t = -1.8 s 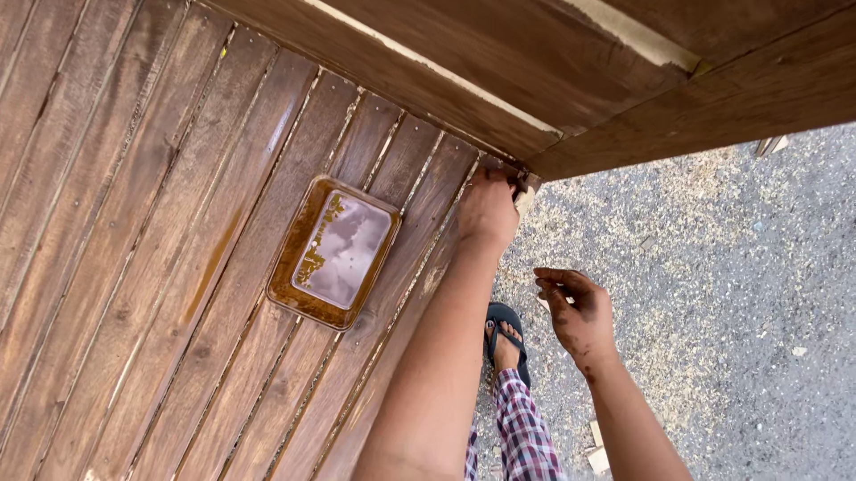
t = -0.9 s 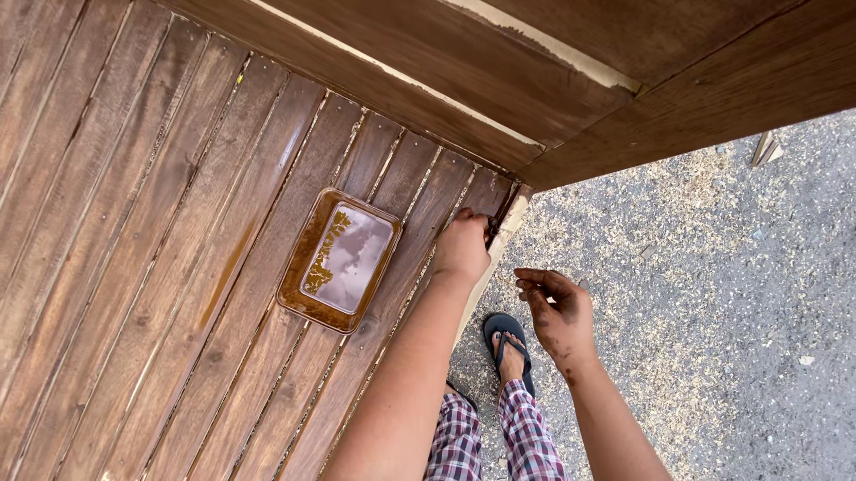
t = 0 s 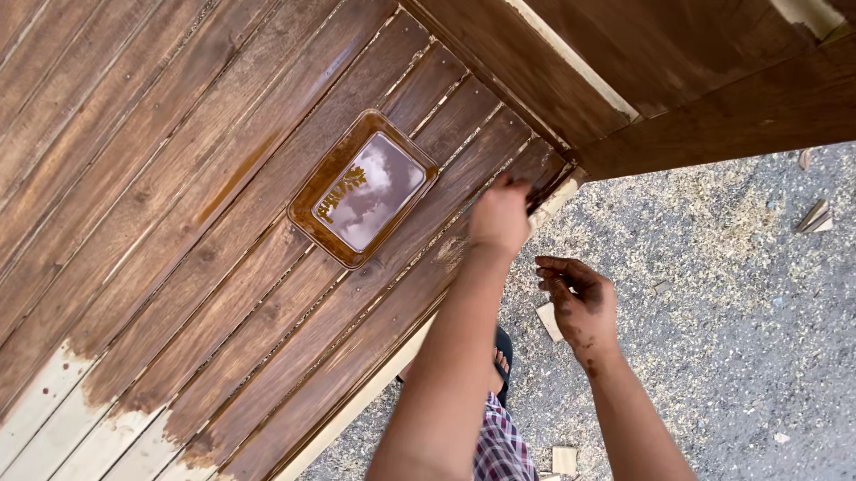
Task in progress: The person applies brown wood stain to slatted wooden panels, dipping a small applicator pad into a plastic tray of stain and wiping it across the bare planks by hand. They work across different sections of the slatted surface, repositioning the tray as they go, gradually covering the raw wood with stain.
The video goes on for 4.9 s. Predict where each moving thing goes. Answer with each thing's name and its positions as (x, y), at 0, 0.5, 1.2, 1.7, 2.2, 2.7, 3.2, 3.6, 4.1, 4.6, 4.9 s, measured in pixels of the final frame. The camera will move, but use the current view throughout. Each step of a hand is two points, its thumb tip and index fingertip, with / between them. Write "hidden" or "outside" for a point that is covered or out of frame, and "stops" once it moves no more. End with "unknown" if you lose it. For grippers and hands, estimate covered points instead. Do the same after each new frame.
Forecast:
small stain-soaked applicator pad: (522, 190) (439, 275) (443, 262) (425, 280) (434, 280) (539, 155) (416, 313) (336, 396) (463, 261) (238, 460) (252, 455)
left hand: (508, 212)/(530, 183) (429, 283)/(429, 263) (436, 264)/(437, 248) (413, 286)/(417, 272) (422, 289)/(428, 272) (526, 171)/(538, 146) (392, 339)/(409, 316) (315, 423)/(328, 399) (442, 280)/(453, 259) (229, 480)/(227, 462) (249, 457)/(248, 441)
right hand: (551, 278)/(539, 263) (539, 286)/(528, 271) (555, 290)/(543, 276) (551, 295)/(541, 283) (561, 289)/(551, 275) (591, 305)/(580, 291) (530, 307)/(518, 292) (508, 259)/(495, 247) (469, 268)/(460, 257) (342, 380)/(332, 369) (311, 428)/(301, 416)

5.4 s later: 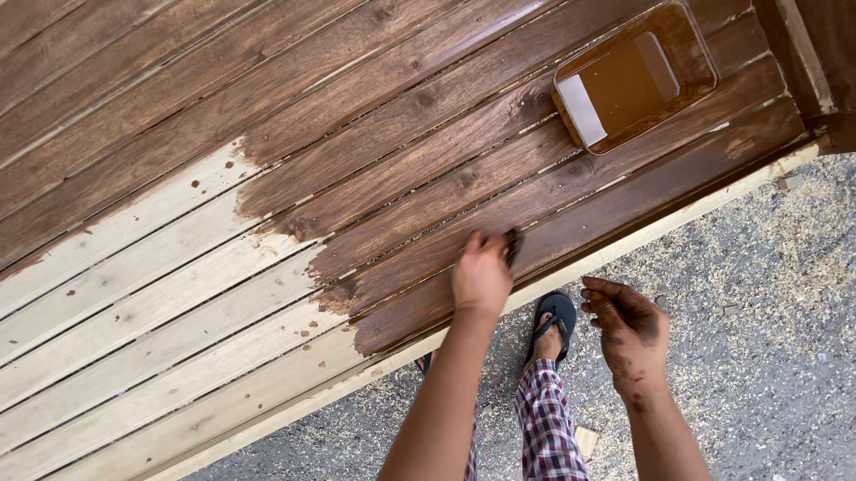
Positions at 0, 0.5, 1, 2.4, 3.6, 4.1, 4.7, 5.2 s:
clear plastic stain tray: (634, 77) (634, 77) (635, 72) (462, 196) (18, 272) (13, 112) (21, 112) (21, 112)
small stain-soaked applicator pad: (510, 244) (442, 302) (749, 111) (452, 184) (44, 249) (125, 227) (259, 146) (154, 196)
left hand: (497, 256)/(503, 239) (434, 308)/(432, 297) (587, 149)/(561, 141) (407, 258)/(390, 248) outside outside outside outside
right hand: (592, 299)/(587, 286) (467, 299)/(473, 266) (739, 121)/(763, 93) (462, 206)/(449, 172) (53, 275)/(28, 225) (120, 242)/(111, 208) (244, 138)/(262, 123) (150, 209)/(148, 183)

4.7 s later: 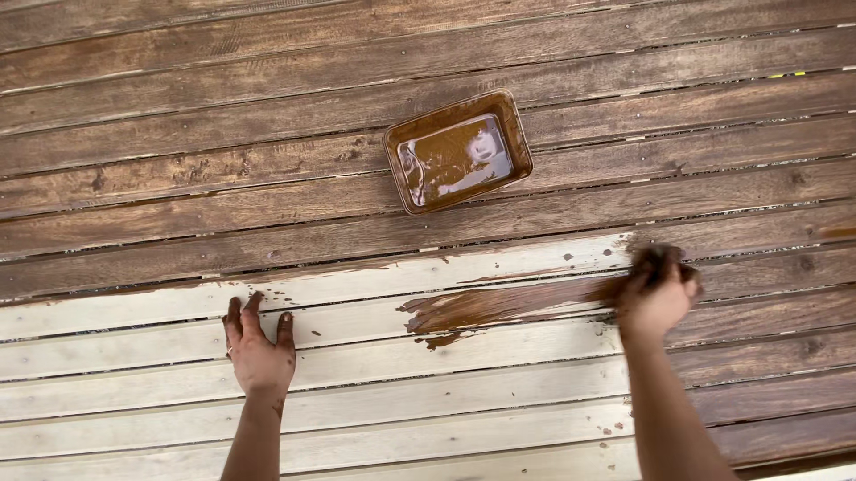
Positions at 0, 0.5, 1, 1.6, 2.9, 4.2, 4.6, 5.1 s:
small stain-soaked applicator pad: (653, 265) (513, 263) (389, 285) (347, 312) (776, 307) (744, 270) (493, 298) (421, 359)
left hand: (286, 312)/(258, 289) (280, 326)/(255, 294) (280, 333)/(257, 299) (280, 334)/(256, 300) (348, 381)/(324, 351) (351, 381)/(329, 348) (357, 376)/(331, 348) (328, 388)/(315, 355)
right hand: (644, 252)/(660, 244) (505, 273)/(506, 246) (419, 295)/(397, 266) (369, 326)/(364, 298) (776, 302)/(785, 288) (741, 279)/(751, 246) (521, 329)/(517, 279) (422, 375)/(427, 341)

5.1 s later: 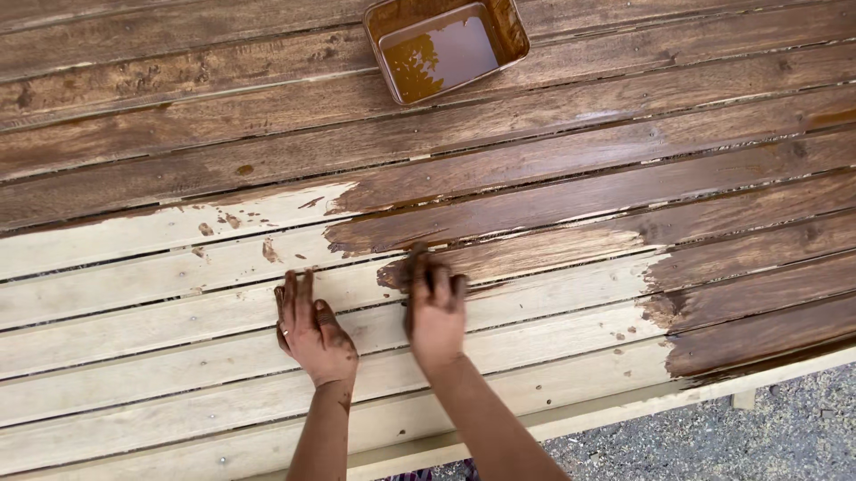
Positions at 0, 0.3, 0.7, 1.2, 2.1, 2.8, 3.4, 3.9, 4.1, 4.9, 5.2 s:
small stain-soaked applicator pad: (416, 271) (489, 266) (502, 229) (541, 213) (430, 163) (519, 244) (679, 210) (616, 217) (416, 256) (579, 191) (692, 153)
left hand: (315, 306)/(298, 273) (311, 299)/(289, 263) (309, 300)/(267, 264) (316, 304)/(271, 261) (311, 288)/(269, 251) (312, 297)/(271, 259) (310, 298)/(270, 260) (310, 299)/(270, 260) (312, 299)/(271, 260) (392, 57)/(372, 54) (394, 43)/(396, 49)
right hand: (417, 290)/(420, 249) (490, 273)/(496, 244) (500, 222)/(512, 197) (515, 187)/(525, 179) (421, 151)/(421, 137) (520, 241)/(526, 221) (652, 208)/(660, 193) (602, 215)/(595, 204) (427, 282)/(411, 248) (591, 179)/(594, 153) (677, 127)/(692, 118)

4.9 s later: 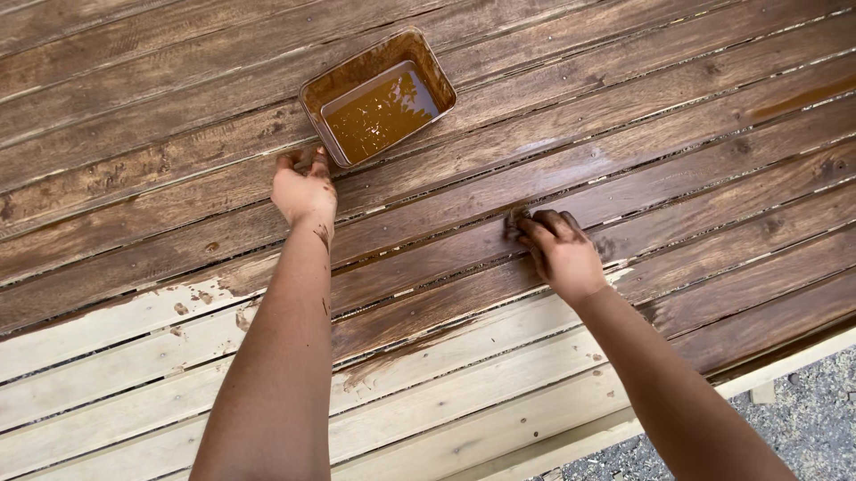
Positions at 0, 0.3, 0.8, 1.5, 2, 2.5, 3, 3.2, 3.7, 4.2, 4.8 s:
clear plastic stain tray: (377, 98) (377, 98) (377, 134) (413, 257) stops
small stain-soaked applicator pad: (519, 224) (620, 174) (495, 304) (403, 333) (406, 276) (449, 350) (407, 356) (357, 377) (478, 328) (591, 279) (608, 277)
left hand: (319, 131)/(302, 130) (316, 120)/(322, 123) (337, 186)/(333, 178) (341, 319)/(326, 302) (320, 432)/(289, 410) (315, 420)/(283, 405) (310, 426)/(285, 405) (309, 426)/(285, 404) (317, 417)/(284, 401) (315, 423)/(284, 404) (315, 425)/(285, 409)
right hand: (528, 213)/(526, 187) (600, 153)/(614, 142) (509, 310)/(481, 289) (426, 337)/(390, 316) (426, 279)/(399, 260) (486, 368)/(458, 346) (418, 375)/(406, 336) (387, 393)/(355, 360) (487, 328)/(469, 296) (595, 280)/(577, 255) (613, 276)/(602, 259)

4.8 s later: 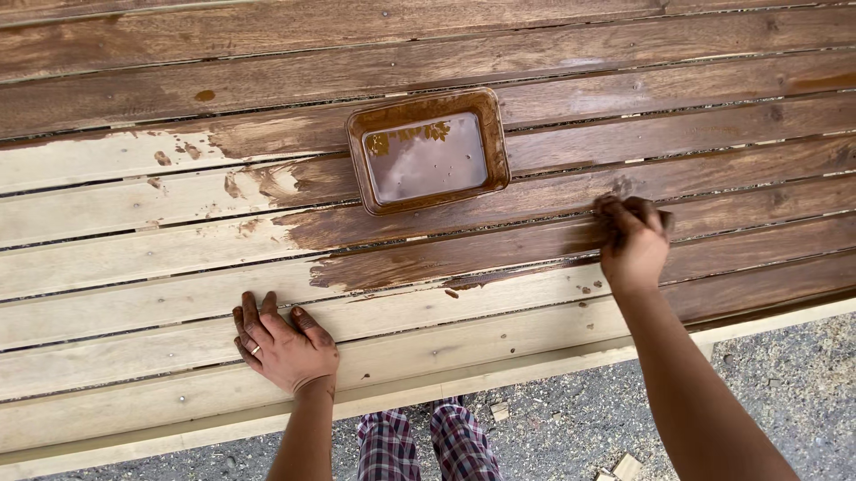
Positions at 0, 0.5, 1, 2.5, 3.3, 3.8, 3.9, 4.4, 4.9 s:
clear plastic stain tray: (428, 150) (428, 150) (428, 150) (428, 150) (407, 189) (377, 240) (365, 244) (274, 273) (250, 271)
small stain-soaked applicator pad: (610, 216) (606, 256) (609, 257) (345, 325) (413, 324) (382, 252) (402, 282) (354, 314) (358, 314)
left hand: (294, 308)/(264, 288) (295, 308)/(265, 287) (296, 312)/(268, 288) (298, 299)/(269, 288) (349, 223)/(340, 218) (310, 293)/(305, 281) (300, 300)/(294, 290) (221, 330)/(210, 330) (197, 329)/(184, 334)
right hand: (615, 216)/(609, 197) (618, 257)/(603, 239) (613, 267)/(599, 240) (373, 337)/(354, 304) (425, 329)/(403, 294) (391, 270)/(365, 245) (416, 295)/(398, 278) (380, 338)/(337, 308) (364, 321)/(349, 287)

